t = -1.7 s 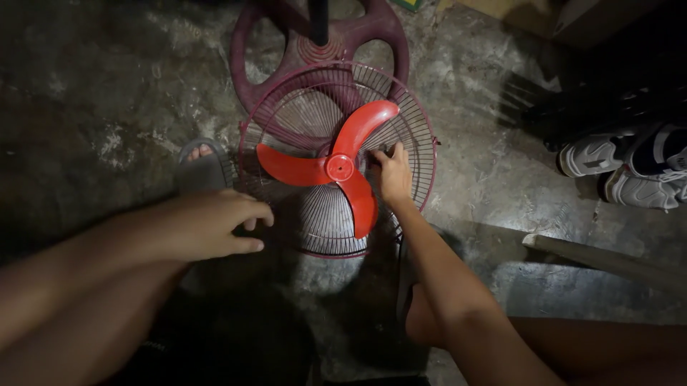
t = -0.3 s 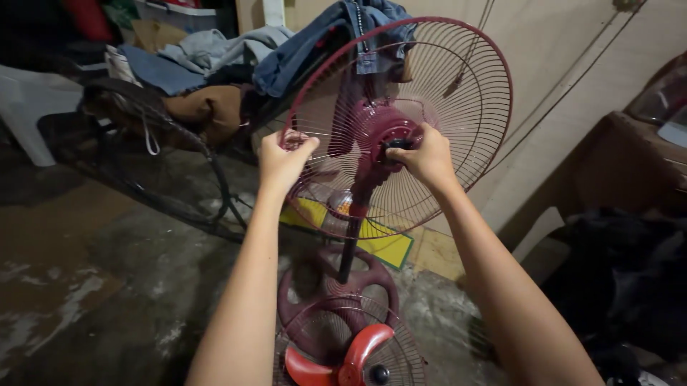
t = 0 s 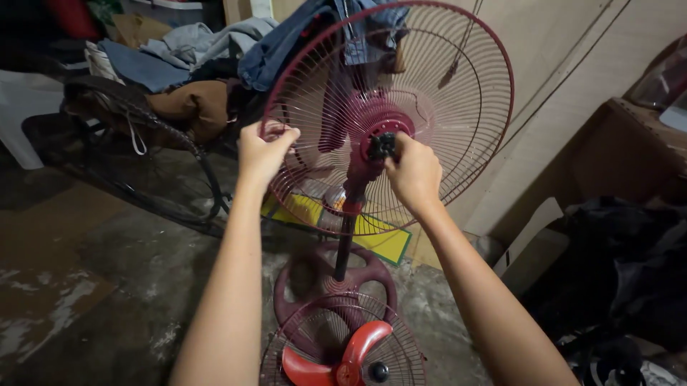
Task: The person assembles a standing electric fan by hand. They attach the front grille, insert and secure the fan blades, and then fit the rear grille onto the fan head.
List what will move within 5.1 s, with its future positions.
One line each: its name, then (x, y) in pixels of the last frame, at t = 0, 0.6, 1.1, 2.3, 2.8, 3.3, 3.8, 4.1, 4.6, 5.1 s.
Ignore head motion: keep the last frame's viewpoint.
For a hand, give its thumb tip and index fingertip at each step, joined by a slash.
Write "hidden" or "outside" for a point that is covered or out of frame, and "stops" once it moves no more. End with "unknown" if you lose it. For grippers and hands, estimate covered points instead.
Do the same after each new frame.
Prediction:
left hand: (295, 130)/(292, 130) (284, 129)/(282, 126) (277, 125)/(278, 122) (279, 129)/(281, 121) (286, 134)/(283, 124) (289, 135)/(298, 137) (284, 131)/(297, 138) (282, 131)/(295, 137) (289, 132)/(300, 138) (283, 130)/(294, 136)
right hand: (386, 155)/(398, 148) (418, 137)/(407, 145) (410, 150)/(406, 139) (381, 162)/(383, 130) (375, 161)/(394, 132) (371, 144)/(405, 149) (369, 139)/(403, 149) (380, 131)/(406, 134) (383, 134)/(410, 136) (372, 152)/(395, 122)

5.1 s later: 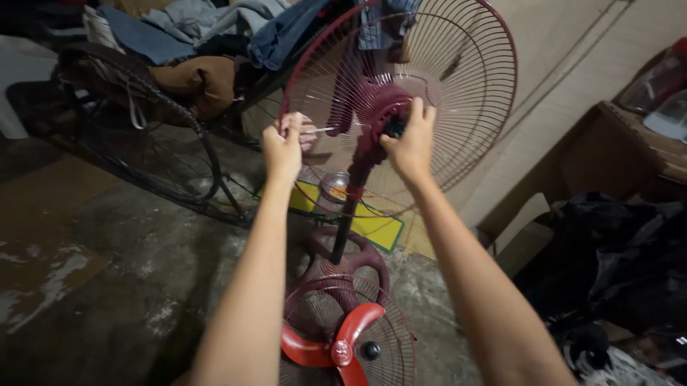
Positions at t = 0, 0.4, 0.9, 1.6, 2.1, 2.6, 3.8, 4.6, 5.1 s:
left hand: (300, 114)/(309, 120) (302, 118)/(308, 124) (297, 132)/(304, 130) stops
right hand: (382, 139)/(406, 111) (421, 120)/(412, 146) (399, 114)/(399, 129) (386, 118)/(413, 117) (386, 115)/(417, 114) (386, 116)/(418, 115) (391, 109)/(422, 119) (382, 134)/(408, 112) (386, 129)/(411, 119)

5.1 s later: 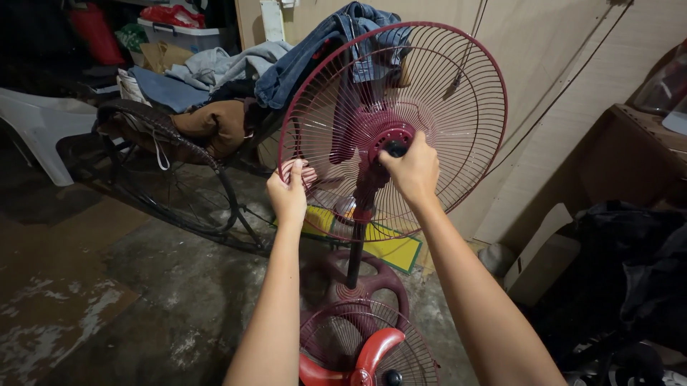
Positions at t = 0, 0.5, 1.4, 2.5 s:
right hand: (383, 156)/(407, 145) (388, 170)/(396, 137) (389, 167)/(381, 139) (389, 144)/(411, 139)

